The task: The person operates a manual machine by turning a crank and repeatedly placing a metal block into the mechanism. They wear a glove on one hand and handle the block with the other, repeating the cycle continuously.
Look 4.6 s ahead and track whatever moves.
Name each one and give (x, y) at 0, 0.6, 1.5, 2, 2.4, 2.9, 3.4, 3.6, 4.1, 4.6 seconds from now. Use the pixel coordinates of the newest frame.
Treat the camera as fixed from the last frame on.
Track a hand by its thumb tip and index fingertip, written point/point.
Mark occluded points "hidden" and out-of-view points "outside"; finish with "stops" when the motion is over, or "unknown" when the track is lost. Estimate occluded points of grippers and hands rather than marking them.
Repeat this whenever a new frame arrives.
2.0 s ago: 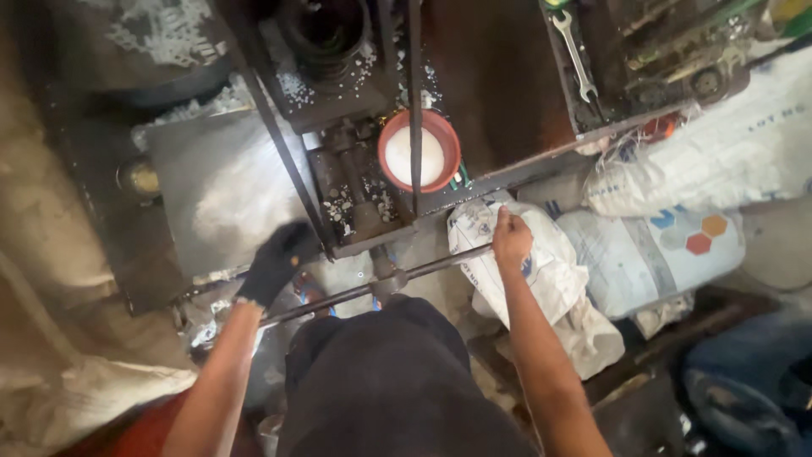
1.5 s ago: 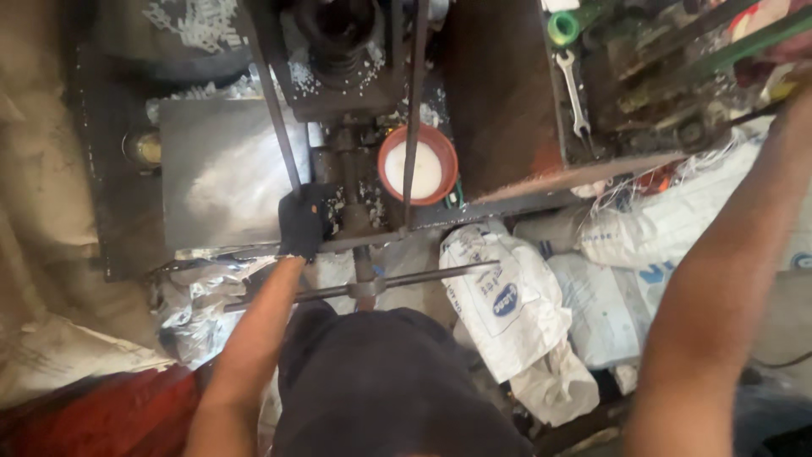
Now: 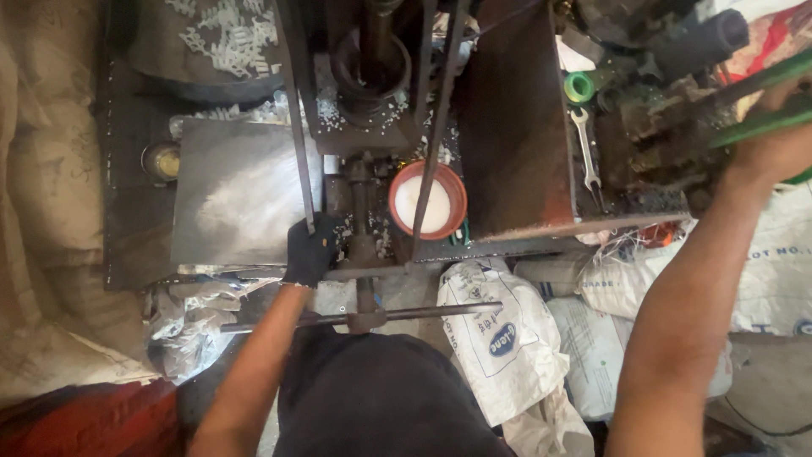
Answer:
black-handled control lever: hidden (763, 217) hidden hidden hidden hidden (782, 186) stops
handful of white plastic pellets: hidden hidden hidden hidden (413, 200) (442, 199) (441, 101) (407, 55) hidden hidden
left hand: (330, 216)/(338, 222) (330, 222)/(339, 220) (322, 217)/(333, 220) (324, 224)/(332, 219) (324, 222)/(330, 220) (320, 223)/(328, 220) (318, 230)/(328, 227) (322, 229)/(330, 226) (325, 227)/(329, 231) (323, 235)/(331, 225)
right hand: (793, 80)/(785, 84) (811, 184)/(797, 190) unknown

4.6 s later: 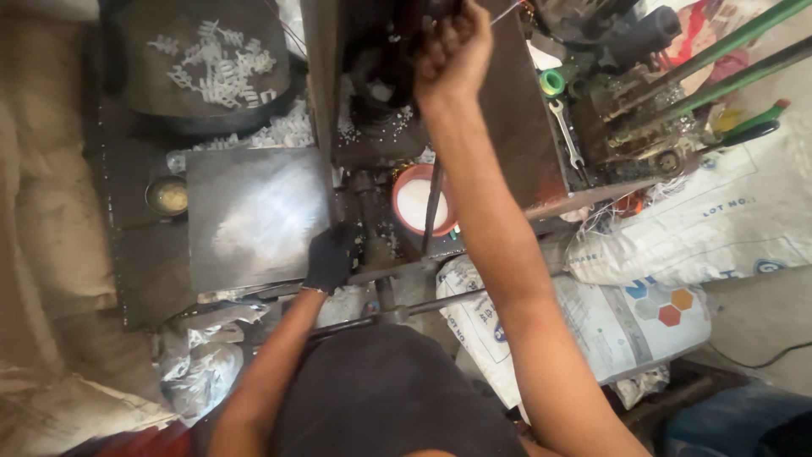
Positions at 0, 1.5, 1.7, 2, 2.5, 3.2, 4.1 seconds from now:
left hand: (351, 235)/(356, 225) (346, 234)/(352, 230) (349, 235)/(354, 231) (355, 232)/(359, 232) (308, 347)/(302, 327) (287, 338)/(278, 338) (242, 267)/(250, 265)
right hand: outside/(467, 24) (733, 140)/(768, 134) (744, 70)/(743, 75) (703, 47)/(708, 44) (691, 118)/(690, 122) (509, 266)/(500, 279) (267, 334)/(269, 314)

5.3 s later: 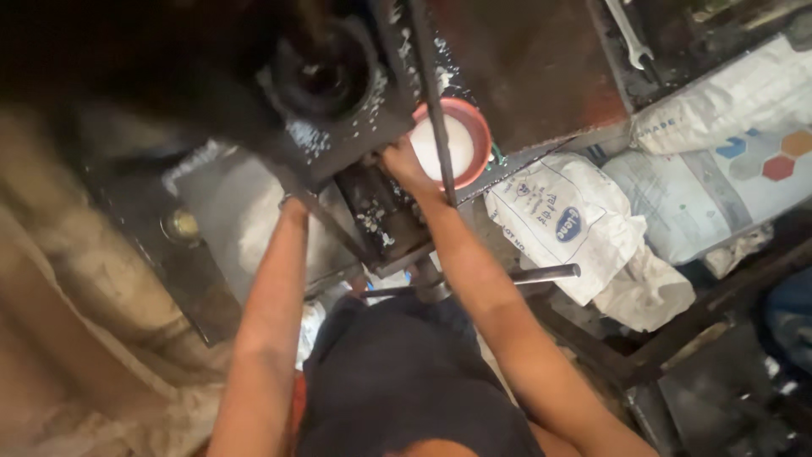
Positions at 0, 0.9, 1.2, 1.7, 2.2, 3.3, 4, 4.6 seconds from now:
metal mold block with pins: hidden (261, 232) (272, 232) (272, 232) hidden (273, 249) (273, 255) (293, 245)
flat metal mold plate: hidden (252, 256) (268, 260) (296, 221) hidden (287, 169) hidden hidden
left hand: (334, 169)/(311, 147) (235, 289)/(235, 282) (256, 301)/(252, 284) (308, 232)/(296, 212) (316, 173)/(314, 173) (263, 278)/(245, 236) (279, 286)/(255, 241) (293, 271)/(273, 232)
right hand: (380, 143)/(375, 141) (244, 275)/(266, 217) (267, 280)/(281, 225) (358, 252)/(359, 244) (382, 224)/(385, 217) stops

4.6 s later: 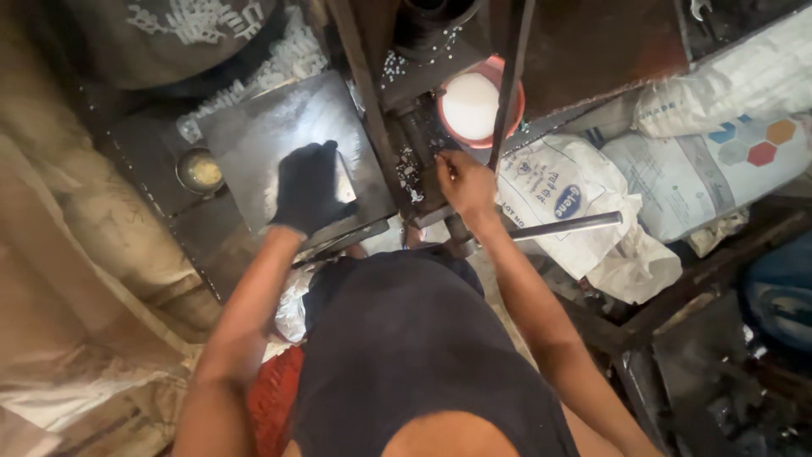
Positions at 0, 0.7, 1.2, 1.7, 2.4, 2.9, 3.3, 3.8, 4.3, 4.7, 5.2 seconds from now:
metal mold block with pins: (343, 180) (299, 183) (300, 180) (281, 183) (292, 188) (288, 186) (288, 186) (288, 186) (299, 177) (309, 154) (355, 90)
flat metal mold plate: hidden hidden hidden hidden hidden hidden hidden (318, 201) (303, 188) (308, 170) (346, 104)
left hand: (349, 202)/(333, 159) (290, 179)/(273, 150) (273, 165)/(271, 158) (238, 192)/(243, 187) (304, 194)/(281, 191) (365, 189)/(350, 174) (371, 119)/(363, 112) (324, 223)/(311, 208) (302, 201)/(272, 177) (320, 184)/(290, 151) (363, 113)/(332, 83)
right hand: (441, 159)/(444, 153) (365, 217)/(364, 208) (323, 190)/(323, 192) (346, 189)/(345, 192) (286, 170)/(280, 164) (419, 183)/(420, 181) (445, 166)/(449, 163) (347, 222)/(348, 191) (311, 190)/(325, 161) (420, 187)/(420, 183) (441, 161)/(444, 157)

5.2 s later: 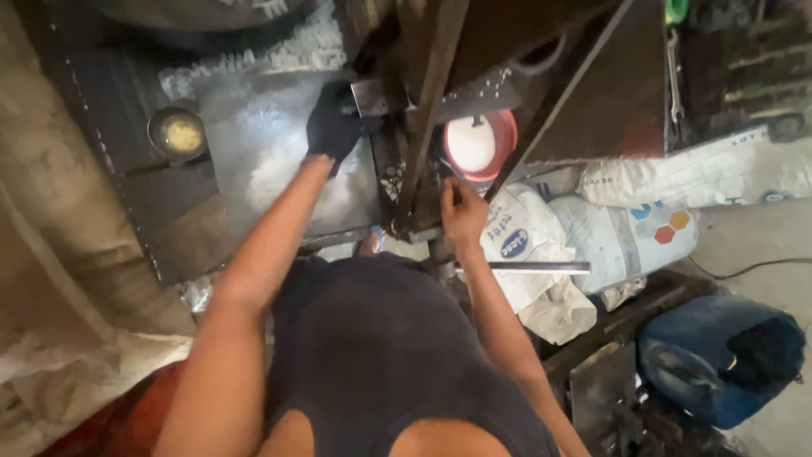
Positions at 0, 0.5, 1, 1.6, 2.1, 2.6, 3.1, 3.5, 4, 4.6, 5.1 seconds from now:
metal T-bar crank handle: (444, 267) (444, 267) (455, 265) (436, 268) (452, 256) (470, 255) (490, 262) stops
metal mold block with pins: (370, 96) (385, 90) hidden hidden hidden hidden (435, 111) stops
left hand: (378, 122)/(351, 85) (392, 108)/(380, 77) (330, 164)/(336, 161) (373, 274)/(378, 268) (382, 285)/(376, 275) (407, 220)/(395, 195) (438, 181)/(443, 177) (440, 177)/(443, 174) (437, 175)/(443, 176) (441, 176)/(445, 175) (439, 178)/(432, 172)
right hand: (448, 182)/(451, 178) (448, 180)/(449, 178) (485, 247)/(489, 244) (485, 237)/(460, 236) (582, 209)/(559, 213) (568, 191)/(555, 200) outside outside outside outside outside

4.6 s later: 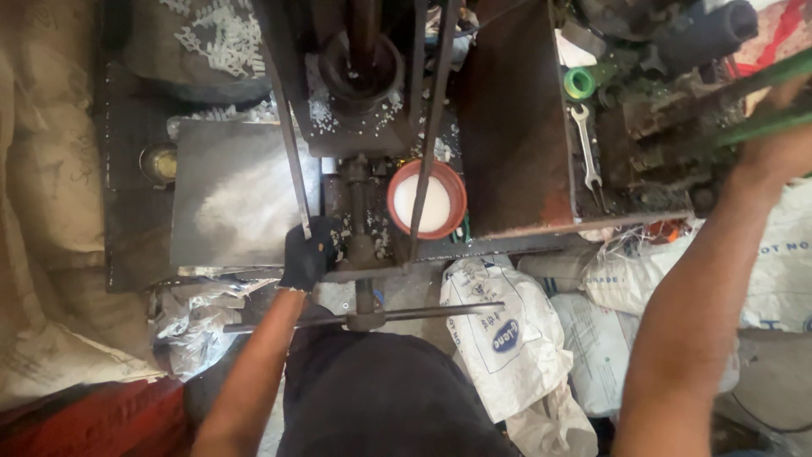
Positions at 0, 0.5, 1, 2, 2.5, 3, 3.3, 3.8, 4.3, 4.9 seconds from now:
metal T-bar crank handle: (365, 319) (365, 319) (361, 318) (349, 308) (377, 329) (361, 323) stops
metal mold block with pins: (330, 165) (330, 165) (330, 165) hidden hidden hidden hidden (281, 158) (216, 200) (216, 200)
flat metal mold plate: hidden hidden hidden hidden hidden hidden hidden (282, 166) (214, 203) (229, 231)
left hand: (326, 224)/(337, 227) (321, 225)/(324, 221) (276, 332)/(269, 329) (298, 327)/(300, 319) (243, 251)/(252, 248) (294, 216)/(298, 206) (333, 179)/(332, 163) (283, 174)/(269, 151) (188, 218)/(180, 207) (206, 274)/(207, 245)
right hand: (794, 83)/(783, 95) (799, 191)/(790, 192) unknown

